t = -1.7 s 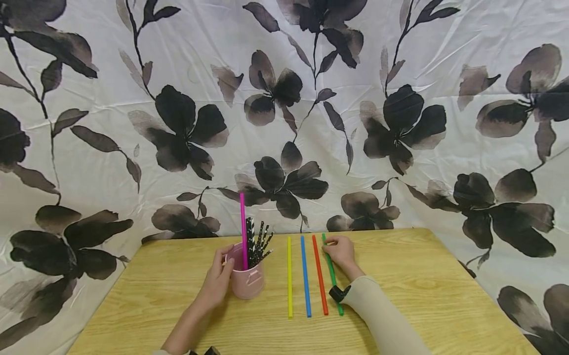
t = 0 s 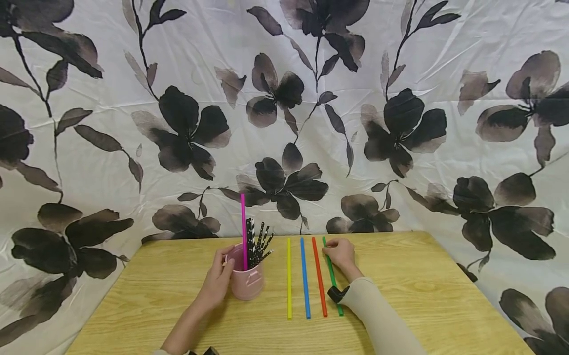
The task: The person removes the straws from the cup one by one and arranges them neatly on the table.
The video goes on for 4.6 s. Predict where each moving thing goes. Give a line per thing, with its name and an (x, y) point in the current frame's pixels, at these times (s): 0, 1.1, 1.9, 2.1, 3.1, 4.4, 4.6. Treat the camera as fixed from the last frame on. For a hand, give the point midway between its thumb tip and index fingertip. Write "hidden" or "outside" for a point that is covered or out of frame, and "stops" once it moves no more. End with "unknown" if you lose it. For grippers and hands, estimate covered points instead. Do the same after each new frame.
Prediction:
pink straw: (244, 235) (244, 235) (244, 235) (244, 236) (241, 237) (314, 188) (328, 200)
right hand: (315, 245) (281, 201) (238, 204) (235, 207) (230, 216) (307, 151) (318, 167)

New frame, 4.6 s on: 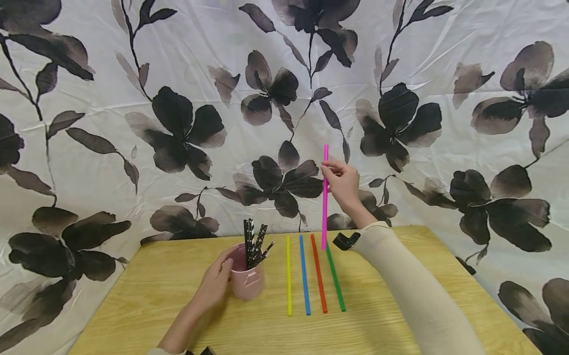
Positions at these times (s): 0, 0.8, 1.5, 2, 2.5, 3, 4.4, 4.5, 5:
pink straw: (325, 197) (343, 233) (347, 258) (345, 265) (345, 269) stops
right hand: (314, 164) (332, 205) (329, 229) (328, 238) (327, 244) (326, 245) (329, 247) (329, 247) (331, 243)

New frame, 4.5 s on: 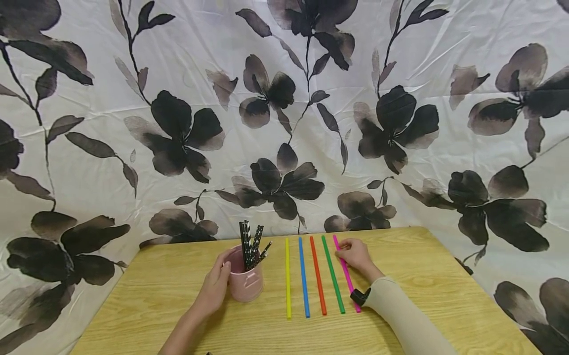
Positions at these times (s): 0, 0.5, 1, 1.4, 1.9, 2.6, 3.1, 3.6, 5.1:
black patterned straw: (263, 251) (263, 251) (263, 251) (263, 251) (263, 251) (262, 255) (283, 240) (327, 228) (351, 252)
right hand: (328, 248) (330, 244) (307, 236) (276, 247) (254, 258) (255, 253) (283, 227) (319, 204) (335, 231)

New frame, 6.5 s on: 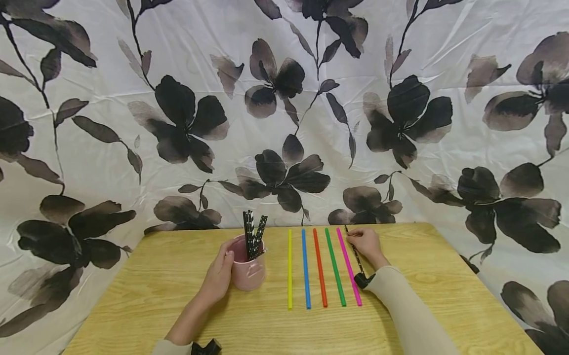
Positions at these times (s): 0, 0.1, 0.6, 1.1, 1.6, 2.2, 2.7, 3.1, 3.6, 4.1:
black patterned straw: hidden hidden hidden hidden hidden hidden (260, 255) (258, 255) (264, 251) (290, 232)
right hand: (339, 235) (338, 235) (338, 235) (339, 236) (341, 234) (306, 224) (263, 246) (253, 254) (255, 249) (297, 205)

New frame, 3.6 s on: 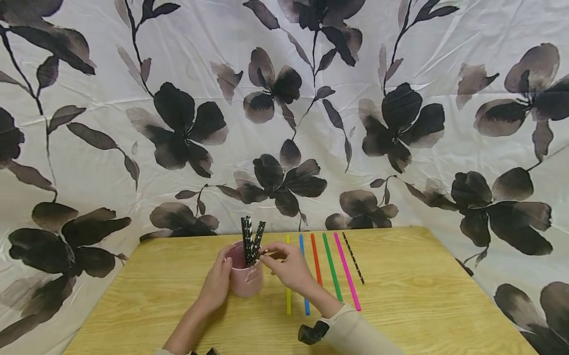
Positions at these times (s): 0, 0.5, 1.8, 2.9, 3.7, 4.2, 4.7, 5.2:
black patterned straw: (262, 254) (288, 235) (354, 249) (366, 256) (363, 255) stops
right hand: (253, 253) (295, 209) (337, 219) (347, 231) (345, 236) stops

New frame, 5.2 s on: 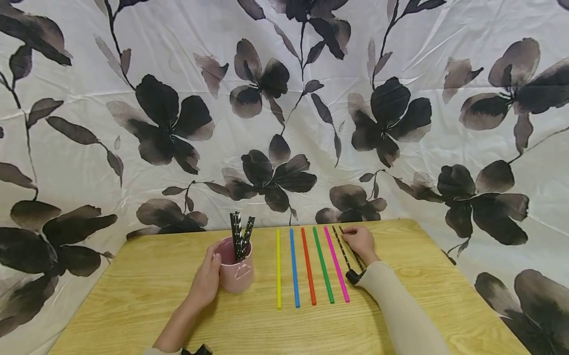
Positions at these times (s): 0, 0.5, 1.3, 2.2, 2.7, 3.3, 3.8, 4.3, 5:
black patterned straw: hidden hidden hidden hidden (244, 263) (241, 261) (243, 254) (263, 243) (322, 238)
right hand: (334, 231) (334, 231) (334, 231) (271, 227) (240, 261) (232, 261) (236, 251) (265, 225) (315, 207)

